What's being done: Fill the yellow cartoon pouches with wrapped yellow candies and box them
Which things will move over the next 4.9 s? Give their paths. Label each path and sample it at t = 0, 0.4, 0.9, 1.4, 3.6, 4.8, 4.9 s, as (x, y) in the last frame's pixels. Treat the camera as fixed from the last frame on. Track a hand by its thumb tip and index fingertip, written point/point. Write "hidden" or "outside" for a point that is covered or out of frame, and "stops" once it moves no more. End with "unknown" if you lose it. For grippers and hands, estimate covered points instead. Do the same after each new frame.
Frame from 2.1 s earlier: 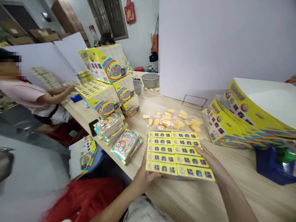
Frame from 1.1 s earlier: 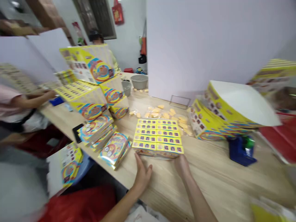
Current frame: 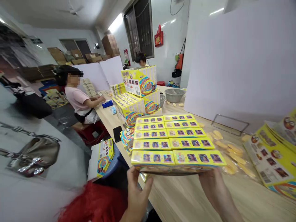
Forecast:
yellow display box filled with pouches: (175, 145) (172, 146) (187, 143) (179, 136) (173, 130) stops
left hand: (149, 175)/(138, 166) (153, 177)/(142, 163) (166, 131)/(163, 129) (165, 133)/(161, 124) outside outside outside
right hand: (207, 158)/(196, 148) (201, 153)/(193, 146) (199, 158)/(197, 149) (178, 156)/(191, 153) unknown

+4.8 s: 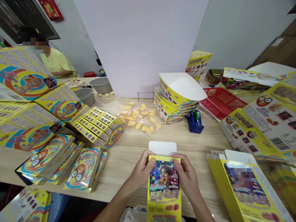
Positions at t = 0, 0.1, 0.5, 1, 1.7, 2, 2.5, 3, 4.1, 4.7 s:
yellow cartoon pouch: (164, 187) (165, 186) (163, 185) (164, 190) (150, 180) (147, 177) (139, 175) (139, 184) (161, 179) (161, 179)
left hand: (154, 158)/(154, 160) (155, 157)/(155, 161) (159, 158)/(158, 157) (161, 165)/(166, 159) (144, 148)/(145, 149) (144, 151)/(143, 149) (143, 144)/(144, 147) (152, 159)/(153, 162) (146, 141)/(150, 140) (126, 154)/(132, 146)
right hand: (174, 159)/(171, 157) (176, 154)/(174, 158) (176, 157)/(178, 161) (173, 162)/(171, 164) (203, 122)/(200, 123) (201, 124)/(200, 123) (183, 135)/(182, 137) (154, 166)/(148, 137) (163, 137)/(162, 133) (160, 137)/(162, 134)

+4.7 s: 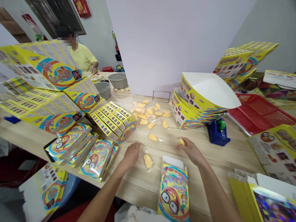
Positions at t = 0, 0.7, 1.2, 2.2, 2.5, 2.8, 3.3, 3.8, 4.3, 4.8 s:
yellow cartoon pouch: (174, 191) (174, 191) (174, 191) (174, 191) (174, 191) (174, 191) (174, 191) (174, 191) (174, 191) (178, 200)
bunch of wrapped yellow candies: (182, 142) (186, 162) (186, 164) (195, 170) (190, 173) (188, 170) (198, 175) (196, 182) (186, 171) (180, 162)
wrapped yellow candy: (153, 138) (153, 138) (153, 138) (155, 145) (156, 149) hidden hidden hidden hidden hidden
wrapped yellow candy: (151, 125) (151, 125) (151, 125) (151, 125) (151, 125) (151, 125) (157, 140) (159, 152) hidden hidden
left hand: (137, 152)/(143, 145) (150, 176)/(148, 156) (148, 145)/(159, 149) (159, 132)/(158, 138) (152, 137)/(160, 152) (171, 134)/(172, 132) (159, 130)/(161, 133) (169, 152)/(171, 151) (170, 150)/(183, 151) (173, 172)/(176, 172)
right hand: (176, 143)/(177, 139) (180, 156)/(177, 151) (182, 158)/(176, 167) (192, 166)/(189, 163) (189, 171)/(183, 161) (184, 167)/(184, 160) (199, 174)/(192, 159) (194, 183)/(185, 161) (181, 173)/(183, 159) (180, 166)/(178, 162)

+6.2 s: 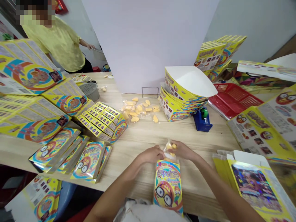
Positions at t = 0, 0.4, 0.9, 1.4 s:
yellow cartoon pouch: (168, 186) (168, 184) (159, 157) (161, 164)
left hand: (162, 158)/(165, 161) (161, 153)/(162, 149) (163, 159)/(162, 151) (159, 154)/(163, 153)
right hand: (168, 150)/(169, 150) (165, 154)/(165, 153) (163, 152)/(163, 153) (160, 157)/(159, 161)

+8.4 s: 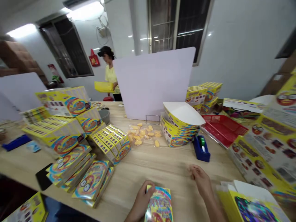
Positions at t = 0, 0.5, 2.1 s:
yellow cartoon pouch: (159, 206) (148, 217) (135, 179)
left hand: (155, 184)/(154, 188) (161, 179)/(163, 187) (151, 151)/(148, 143)
right hand: (188, 159)/(188, 163) (164, 196)/(170, 198) (173, 181)/(170, 181)

